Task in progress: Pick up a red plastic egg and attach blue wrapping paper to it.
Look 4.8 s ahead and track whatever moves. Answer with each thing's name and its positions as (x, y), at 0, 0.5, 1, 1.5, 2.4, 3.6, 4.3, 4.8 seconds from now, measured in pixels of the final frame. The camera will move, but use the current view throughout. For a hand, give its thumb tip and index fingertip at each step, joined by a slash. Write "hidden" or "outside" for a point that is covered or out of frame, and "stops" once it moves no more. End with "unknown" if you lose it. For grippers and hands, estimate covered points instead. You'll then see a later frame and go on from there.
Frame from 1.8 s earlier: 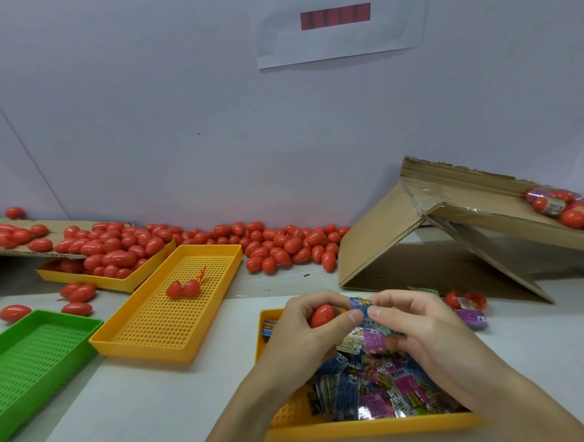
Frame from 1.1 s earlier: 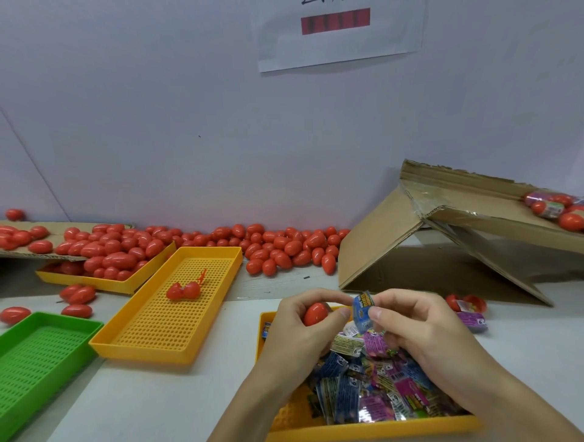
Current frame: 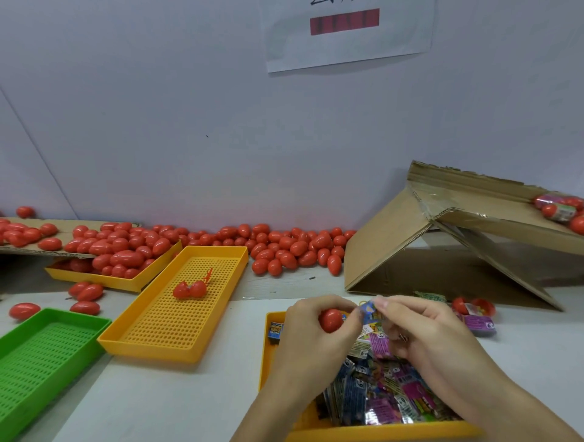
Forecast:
red plastic egg: (331, 320) (338, 325) (338, 326) (347, 335) (338, 324) (350, 314) (351, 318) (349, 321)
blue wrapper sleeve: (369, 313) (366, 320) (365, 318) (362, 330) (369, 318) (372, 310) stops
left hand: (362, 306)/(369, 315) (364, 313)/(365, 323) (361, 314)/(359, 324) (367, 320)/(356, 318) (361, 318)/(362, 315) (365, 317)/(366, 297) (367, 321)/(365, 300) (366, 326)/(357, 306)
right hand: (374, 307)/(357, 317) (371, 309)/(364, 331) (373, 300)/(372, 338) (356, 326)/(364, 319) (379, 320)/(377, 324) (379, 309)/(362, 306) (380, 299)/(372, 324) (385, 308)/(366, 318)

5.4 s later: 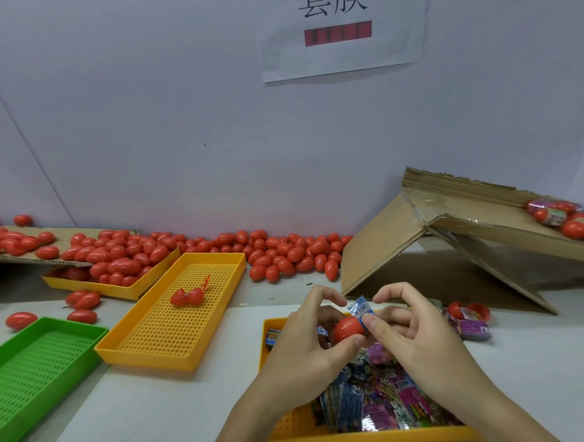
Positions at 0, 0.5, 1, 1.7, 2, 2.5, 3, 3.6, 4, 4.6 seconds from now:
red plastic egg: (349, 330) (349, 327) (354, 329) (354, 336) (357, 336) (360, 317) (356, 313) (353, 316) (357, 315) (358, 325)
blue wrapper sleeve: (361, 312) (361, 317) (366, 319) (362, 325) (366, 329) (367, 313) (360, 304) (358, 308) (359, 308) (361, 315)
left hand: (365, 334)/(349, 302) (372, 338)/(350, 311) (374, 342)/(358, 319) (375, 351)/(352, 307) (374, 353)/(355, 311) (368, 322)/(361, 304) (355, 302)/(354, 301) (366, 305)/(378, 315) (366, 302)/(384, 320) (365, 296)/(385, 330)
right hand: (367, 320)/(369, 301) (368, 327)/(359, 301) (369, 325)/(354, 306) (365, 332)/(357, 314) (361, 336)/(357, 316) (369, 325)/(354, 305) (351, 337)/(360, 299) (350, 341)/(356, 302) (351, 340)/(355, 301) (353, 343)/(349, 299)

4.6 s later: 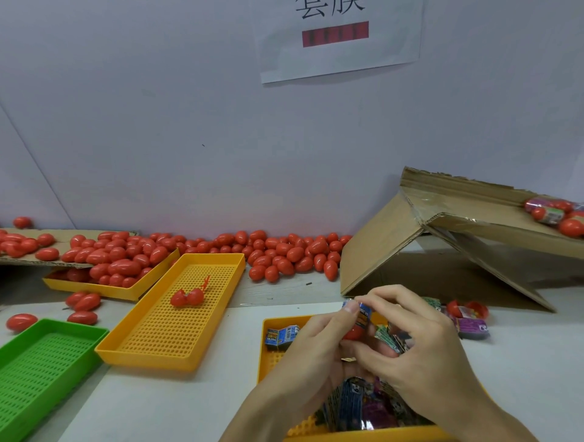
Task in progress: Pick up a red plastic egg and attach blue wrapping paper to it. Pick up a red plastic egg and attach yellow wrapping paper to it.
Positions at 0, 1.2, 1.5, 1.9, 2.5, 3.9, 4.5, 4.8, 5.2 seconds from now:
red plastic egg: (356, 324) (353, 317) (352, 315) (363, 315) (355, 311) (337, 255) (529, 215) stops
blue wrapper sleeve: (360, 314) (352, 318) (350, 315) (364, 317) (355, 312) (338, 251) (524, 214) stops
left hand: (363, 296)/(383, 328) (375, 312)/(377, 306) (371, 304)/(377, 306) (366, 294)/(389, 319) (336, 292)/(373, 318) (348, 240)/(346, 253) (330, 237)/(335, 232) (335, 273)/(340, 260) (331, 259)/(324, 249)
right hand: (352, 342)/(348, 299) (351, 344)/(359, 294) (353, 342)/(360, 296) (349, 335)/(351, 291) (348, 336)/(346, 288) (373, 303)/(361, 281) (369, 313)/(352, 298) (367, 317)/(348, 307) (373, 313)/(355, 306)

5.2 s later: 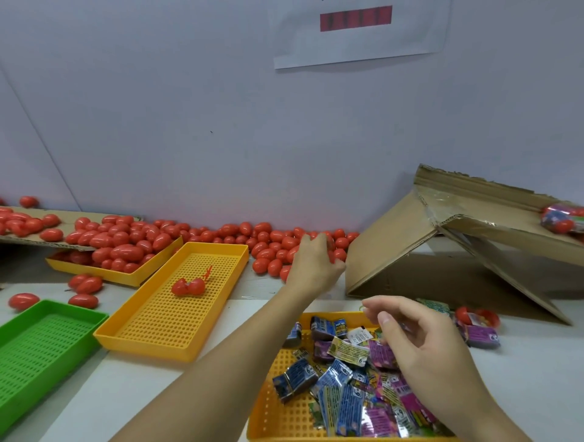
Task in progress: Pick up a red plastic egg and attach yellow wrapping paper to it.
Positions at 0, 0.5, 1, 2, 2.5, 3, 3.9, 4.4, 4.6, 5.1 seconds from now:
red plastic egg: (330, 258) (312, 305) (311, 319) (323, 331) (316, 324) (331, 335) (333, 337) (322, 326) (323, 328) (328, 332)
yellow wrapper sleeve: (349, 352) (346, 349) (357, 341) (359, 322) (357, 321) (362, 330) (353, 331) (362, 319) (362, 323) (363, 325)
left hand: (337, 256)/(330, 245) (307, 271)/(329, 301) (311, 282)/(327, 318) (370, 327)/(360, 340) (345, 314)/(349, 317) (359, 324)/(360, 315) (367, 322)/(361, 321) (359, 318)/(358, 326) (355, 323)/(354, 330) (360, 327)/(359, 332)
right hand: (379, 315)/(361, 307) (345, 365)/(334, 345) (367, 341)/(361, 350) (376, 322)/(360, 316) (377, 322)/(360, 319) (373, 325)/(352, 333) (359, 333)/(350, 338) (365, 322)/(347, 333) (349, 330)/(346, 331) (360, 335)/(361, 314)

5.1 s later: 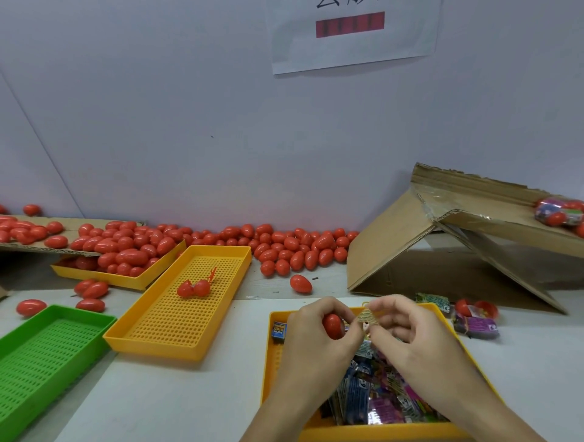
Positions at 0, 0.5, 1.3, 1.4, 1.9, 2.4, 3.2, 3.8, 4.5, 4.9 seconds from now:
red plastic egg: (333, 325) (333, 325) (322, 322) (320, 321) (315, 319) (328, 305) (355, 311) (360, 316) stops
yellow wrapper sleeve: (367, 318) (365, 319) (349, 321) (349, 320) (344, 319) (378, 299) (371, 294) (371, 303) (378, 306) (377, 304)
left hand: (364, 320)/(363, 325) (362, 320)/(362, 323) (344, 323)/(347, 329) (343, 322)/(346, 329) (340, 317)/(339, 327) (343, 306)/(349, 297) (362, 306)/(365, 300) (368, 309)/(361, 304) (375, 317)/(363, 304) (375, 323)/(358, 304)
right hand: (364, 328)/(365, 308) (365, 332)/(370, 308) (375, 351)/(349, 348) (376, 351)/(346, 344) (373, 355)/(347, 339) (381, 307)/(380, 313) (379, 306)/(371, 301) (383, 312)/(366, 288) (378, 314)/(365, 293) (386, 318)/(370, 286)

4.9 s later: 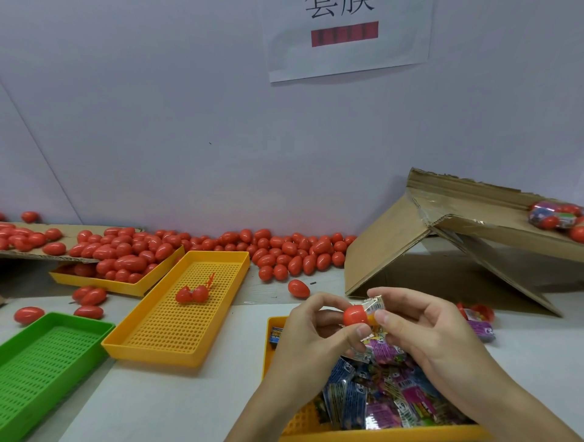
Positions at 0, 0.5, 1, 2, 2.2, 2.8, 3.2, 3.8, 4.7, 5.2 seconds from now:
red plastic egg: (357, 317) (358, 319) (358, 322) (360, 327) (361, 328) (358, 330) (357, 334) (352, 314) (357, 324) (355, 313)
yellow wrapper sleeve: (373, 309) (373, 317) (374, 320) (375, 328) (376, 330) (372, 332) (372, 337) (364, 311) (367, 319) (359, 305)
left hand: (371, 328)/(355, 309) (375, 329)/(359, 312) (378, 335)/(361, 314) (379, 341)/(365, 318) (380, 343)/(367, 320) (377, 344)/(366, 322) (372, 345)/(366, 325) (369, 325)/(352, 308) (376, 336)/(364, 307) (365, 305)/(359, 300)
right hand: (382, 323)/(366, 291) (378, 317)/(364, 301) (380, 313)/(366, 301) (370, 317)/(365, 315) (369, 317)/(364, 317) (366, 319)/(362, 323) (364, 320)/(360, 318) (380, 313)/(366, 300) (376, 323)/(363, 313) (350, 343)/(354, 296)

